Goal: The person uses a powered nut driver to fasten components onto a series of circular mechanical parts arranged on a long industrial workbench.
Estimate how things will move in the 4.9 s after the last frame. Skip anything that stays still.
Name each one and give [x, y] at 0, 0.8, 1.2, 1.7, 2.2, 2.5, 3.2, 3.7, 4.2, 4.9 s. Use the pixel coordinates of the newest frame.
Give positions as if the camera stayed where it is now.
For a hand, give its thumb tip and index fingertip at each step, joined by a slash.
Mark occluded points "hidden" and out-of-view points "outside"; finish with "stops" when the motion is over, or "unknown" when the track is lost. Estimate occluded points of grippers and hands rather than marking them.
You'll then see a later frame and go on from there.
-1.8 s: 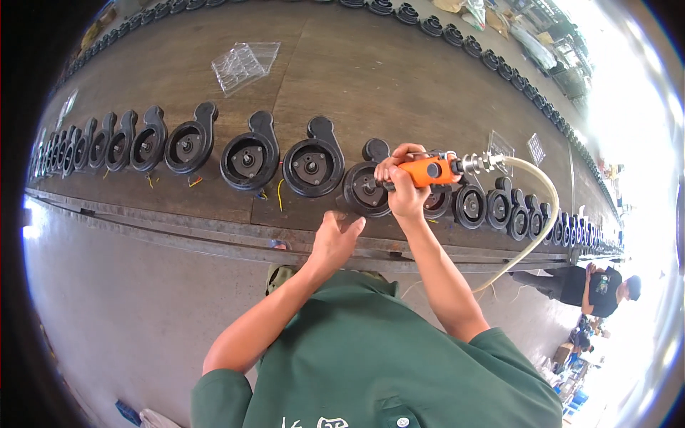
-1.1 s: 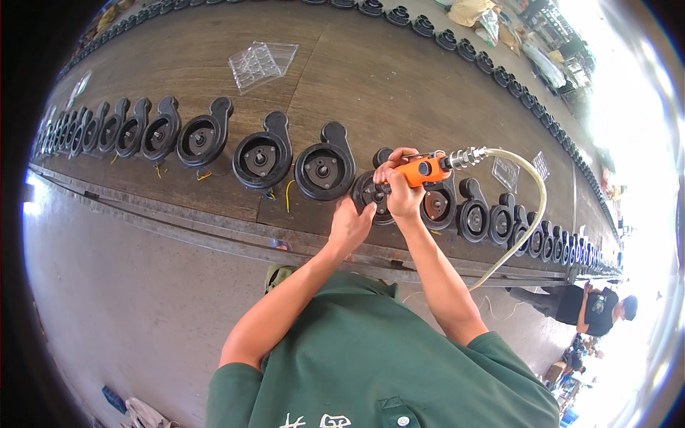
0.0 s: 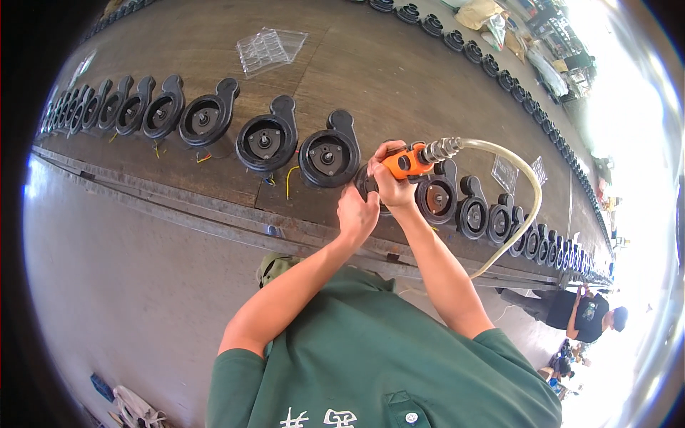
orange pneumatic nut driver: [407, 163] [445, 174] [451, 167] [449, 169] [439, 168] [437, 161] [443, 190] [433, 200] [426, 193] [504, 250]
left hand: [371, 193]/[356, 182] [367, 194]/[359, 181] [367, 193]/[358, 181] [367, 195]/[359, 182] [367, 195]/[359, 181] [368, 195]/[359, 181] [367, 193]/[358, 181] [367, 195]/[358, 180] [366, 191]/[360, 178] [424, 201]/[433, 186]
right hand: [372, 164]/[378, 154] [414, 165]/[420, 151] [423, 159]/[428, 147] [421, 162]/[426, 150] [408, 162]/[413, 150] [407, 159]/[411, 148] [410, 184]/[415, 171] [401, 194]/[408, 181] [396, 190]/[404, 174] [487, 231]/[496, 223]

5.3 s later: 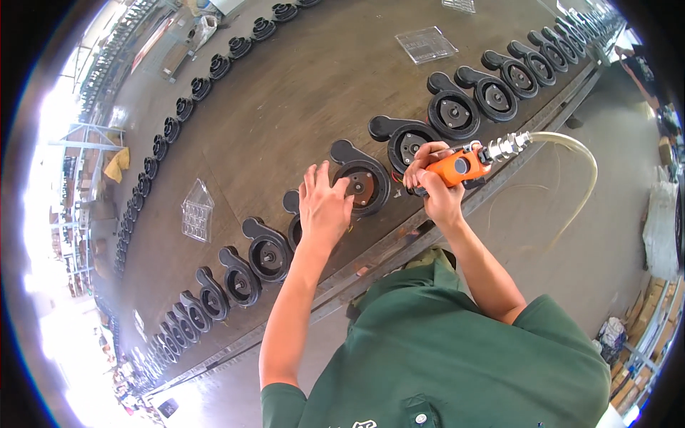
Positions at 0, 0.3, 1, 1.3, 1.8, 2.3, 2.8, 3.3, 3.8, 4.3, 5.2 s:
orange pneumatic nut driver: [455, 168] [447, 159] [403, 141] [393, 129] [378, 134] [354, 132] [363, 130] [401, 149] [398, 156] [399, 162] [362, 152]
left hand: [352, 200]/[348, 179] [357, 205]/[349, 175] [362, 203]/[350, 187] [364, 200]/[351, 186] [363, 199]/[351, 191] [362, 195]/[350, 189] [361, 194]/[348, 188] [361, 192]/[351, 185] [364, 192]/[350, 183] [369, 215]/[354, 199] [367, 195]/[353, 187]
right hand: [418, 173]/[420, 156] [410, 167]/[411, 150] [367, 151]/[367, 137] [359, 144]/[359, 129] [348, 151]/[350, 141] [335, 153]/[334, 147] [342, 150]/[341, 143] [371, 166]/[366, 153] [367, 175]/[366, 161] [363, 177]/[359, 160] [339, 172]/[332, 160]

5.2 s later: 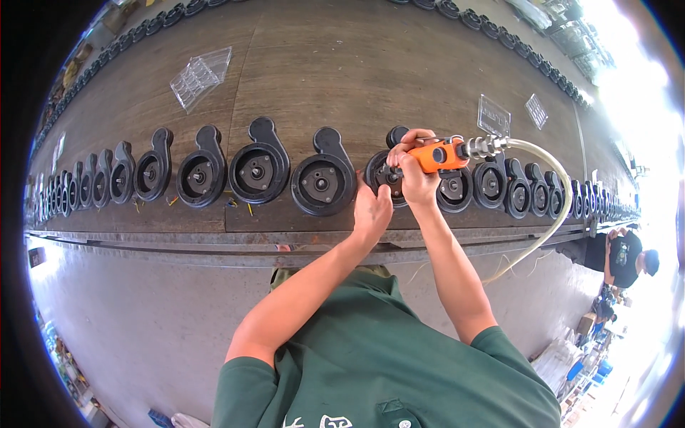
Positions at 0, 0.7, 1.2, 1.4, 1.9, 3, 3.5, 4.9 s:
orange pneumatic nut driver: [437, 156] [420, 148] [463, 151] [470, 151] [454, 153] [461, 183] [441, 190] [527, 189]
left hand: [384, 187]/[371, 171] [384, 183]/[375, 169] [383, 183]/[376, 172] [383, 184]/[376, 173] [382, 184]/[376, 173] [383, 182]/[375, 170] [381, 183]/[375, 172] [435, 198]/[435, 169]
right hand: [402, 153]/[406, 140] [385, 152]/[391, 139] [427, 143]/[431, 129] [438, 143]/[442, 132] [425, 146]/[430, 136] [427, 176]/[432, 162] [409, 182]/[414, 169] [506, 183]/[510, 172]

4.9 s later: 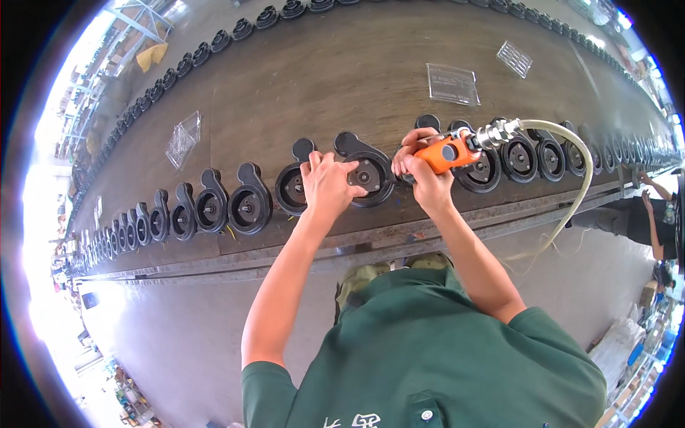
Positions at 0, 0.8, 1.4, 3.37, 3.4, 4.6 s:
orange pneumatic nut driver: [445, 154] [400, 122] [388, 126] [413, 144] stops
left hand: [361, 195]/[355, 165] [361, 191]/[354, 181] stops
right hand: [406, 157]/[408, 142] [366, 134]/[366, 121] [357, 140]/[361, 131] [378, 160]/[380, 145] stops

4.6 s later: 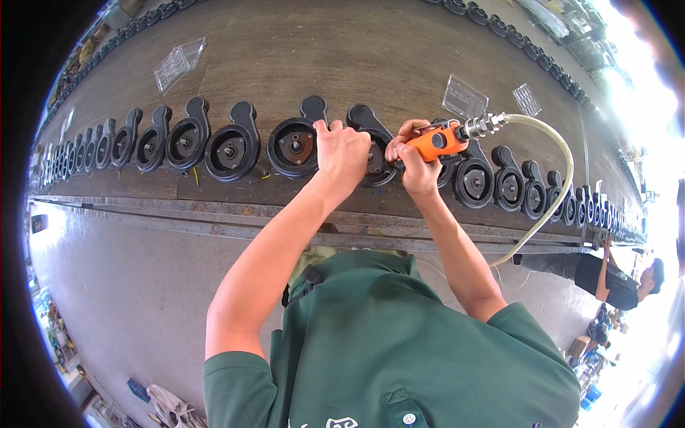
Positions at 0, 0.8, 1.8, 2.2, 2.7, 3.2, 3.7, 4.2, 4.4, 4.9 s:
orange pneumatic nut driver: [437, 142] [429, 150] [428, 158] [448, 144] [417, 130] [409, 128] [412, 128] [397, 133] [386, 131] [386, 128]
left hand: [359, 166]/[352, 151] [360, 165]/[352, 151] [358, 160]/[355, 150] [363, 165]/[357, 149] [365, 172]/[342, 162] [363, 171]/[350, 161] [363, 171]/[347, 159] [362, 170]/[349, 162] stops
right hand: [400, 145]/[403, 131] [389, 151]/[398, 139] [386, 156]/[394, 144] [406, 141]/[406, 120] [379, 132]/[378, 114] [374, 132]/[373, 115] [375, 131]/[376, 115] [358, 140]/[361, 125] [351, 141]/[354, 131] [350, 138]/[352, 124]

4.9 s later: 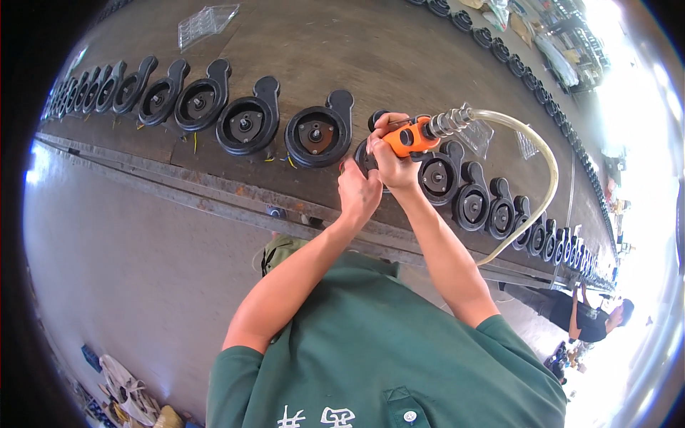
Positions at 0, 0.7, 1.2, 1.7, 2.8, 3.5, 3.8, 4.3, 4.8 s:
orange pneumatic nut driver: [411, 138] [454, 172] [439, 172] [454, 135] [489, 166] [502, 227] [501, 225] [502, 213] [496, 194]
black circular housing with gray plate: [381, 164] [380, 163] [381, 163] [382, 163] [378, 162] [401, 154] stops
left hand: [371, 172]/[360, 165] [366, 172]/[352, 160] [368, 170]/[355, 160] [384, 177]/[364, 158] [380, 175]/[354, 164] [417, 176]/[425, 160] [413, 180]/[424, 166] [413, 183]/[434, 164] [413, 183]/[419, 169]
right hand: [373, 139]/[379, 126] [420, 162]/[426, 151] [404, 165]/[410, 150] [421, 129]/[427, 115] [452, 143]/[463, 128] [487, 208]/[496, 200] [485, 206]/[494, 199] [486, 195]/[493, 186] [476, 172]/[484, 167]

